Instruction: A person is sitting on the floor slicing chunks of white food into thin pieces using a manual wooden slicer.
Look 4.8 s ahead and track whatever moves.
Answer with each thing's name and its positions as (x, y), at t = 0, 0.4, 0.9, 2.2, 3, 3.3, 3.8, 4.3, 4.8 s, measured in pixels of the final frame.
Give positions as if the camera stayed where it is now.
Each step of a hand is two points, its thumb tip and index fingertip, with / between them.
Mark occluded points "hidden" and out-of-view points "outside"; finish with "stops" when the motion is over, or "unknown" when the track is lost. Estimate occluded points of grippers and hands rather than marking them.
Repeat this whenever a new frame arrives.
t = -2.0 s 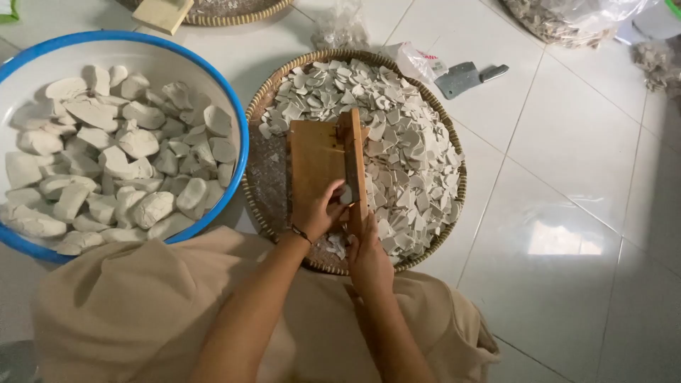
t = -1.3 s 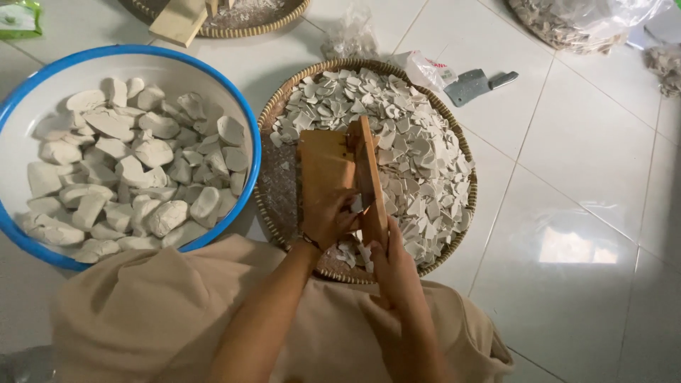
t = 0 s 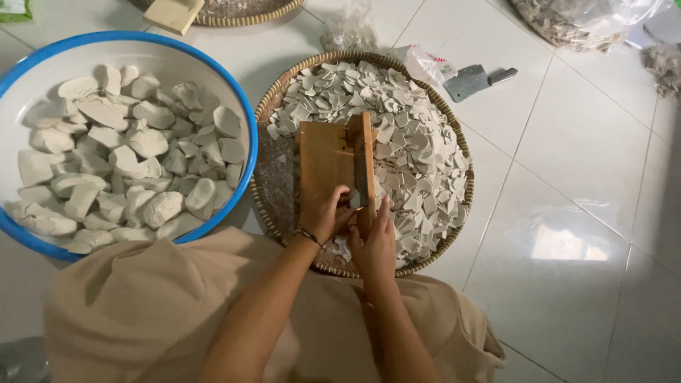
left hand: (355, 209)/(350, 187) (352, 208)/(346, 188) (354, 207)/(351, 188) (354, 206)/(345, 206) (356, 206)/(356, 201) (357, 205)/(352, 202) (356, 204)/(337, 210) (356, 206)/(356, 202) (353, 205)/(357, 200)
right hand: (353, 231)/(390, 198) (358, 235)/(400, 212) (371, 231)/(400, 203) (367, 238)/(376, 221) (373, 231)/(382, 215) (369, 235)/(378, 221) (366, 238)/(375, 225) (375, 230)/(385, 210) (369, 234)/(378, 218)

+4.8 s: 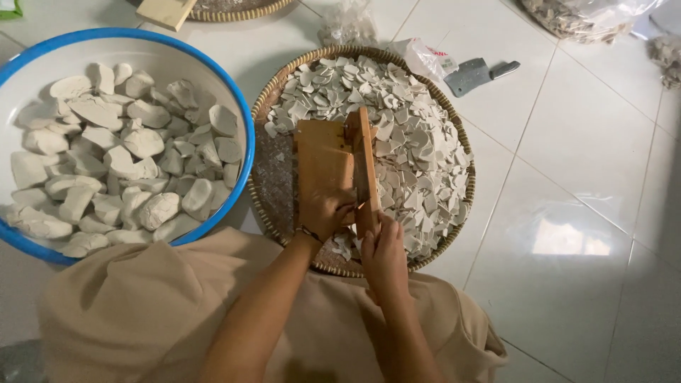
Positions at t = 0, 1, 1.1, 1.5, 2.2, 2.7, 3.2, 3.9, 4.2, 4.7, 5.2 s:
left hand: (353, 203)/(358, 198) (356, 200)/(355, 202) (357, 203)/(359, 200) (351, 203)/(357, 200) (350, 201)/(337, 209) (349, 200)/(356, 199) (354, 201)/(349, 192) stops

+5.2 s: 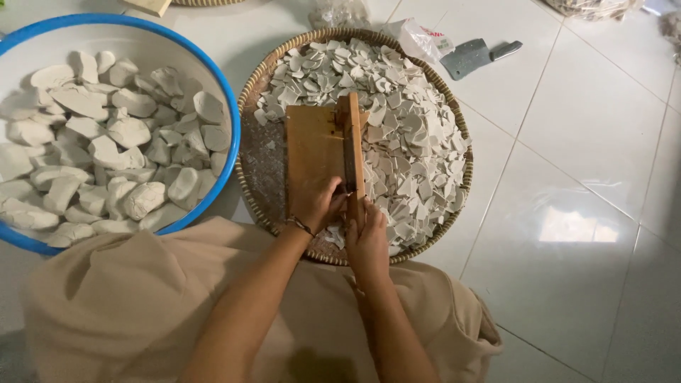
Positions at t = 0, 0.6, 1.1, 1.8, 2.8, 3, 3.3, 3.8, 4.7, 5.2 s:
wooden lever slicer: (333, 157) (336, 155) (331, 166) (319, 159) (320, 161) (322, 161) (328, 163) (337, 163) (336, 161) (330, 159)
white food chunk: (103, 150) (103, 150) (103, 150) hidden (161, 149) (144, 122) (310, 150) (339, 179) stops
left hand: (349, 193)/(341, 177) (372, 169)/(387, 149) (173, 189)/(176, 167) (149, 157)/(145, 127) (163, 155)/(161, 143) (161, 124)/(129, 115) (319, 163)/(317, 148) (341, 191)/(338, 169) (336, 185)/(337, 181) (340, 181)/(340, 173)
right hand: (354, 223)/(366, 206) (356, 225)/(369, 208) (353, 225)/(369, 206) (350, 222)/(371, 202) (350, 220)/(368, 197) (352, 221)/(368, 198) (351, 220)/(368, 198) (352, 225)/(369, 200) (354, 224)/(370, 195) (362, 221)/(377, 189)

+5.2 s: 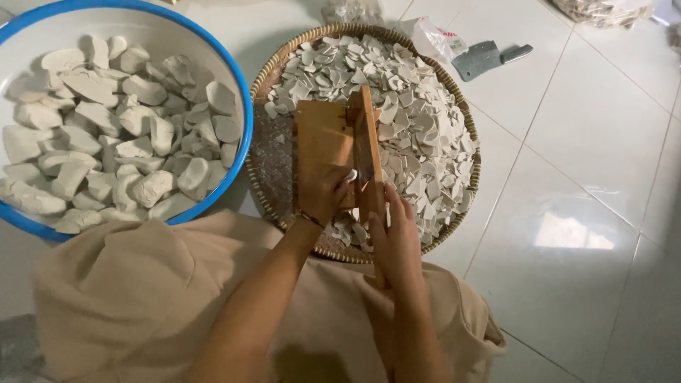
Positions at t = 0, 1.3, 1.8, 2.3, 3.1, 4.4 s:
right hand: (373, 218)/(389, 186) (367, 222)/(380, 191) (367, 223)/(376, 191) (364, 226)/(374, 196) stops

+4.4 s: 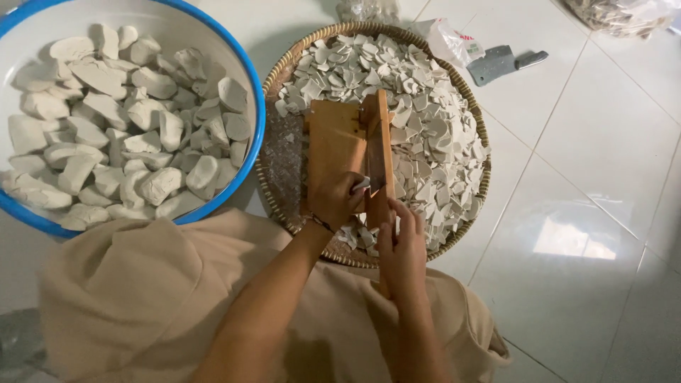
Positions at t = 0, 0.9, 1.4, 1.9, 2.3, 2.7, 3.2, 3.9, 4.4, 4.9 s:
right hand: (386, 225)/(392, 201) (384, 225)/(391, 208) (388, 226)/(394, 205) (380, 228)/(385, 214) (391, 224)/(398, 204) (389, 226)/(400, 198) (380, 228)/(388, 202) (394, 222)/(405, 197) (382, 226)/(392, 205) (375, 228)/(386, 205)

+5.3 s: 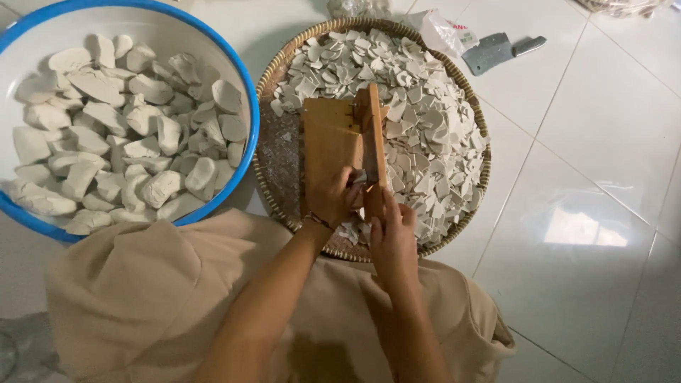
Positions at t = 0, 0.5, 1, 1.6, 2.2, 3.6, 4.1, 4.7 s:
left hand: (362, 182)/(357, 173) (365, 182)/(359, 177) (364, 183)/(360, 179) (360, 183)/(363, 172) (366, 167)/(363, 174) (360, 182)/(357, 163) (354, 181)/(359, 161) (370, 182)/(370, 161)

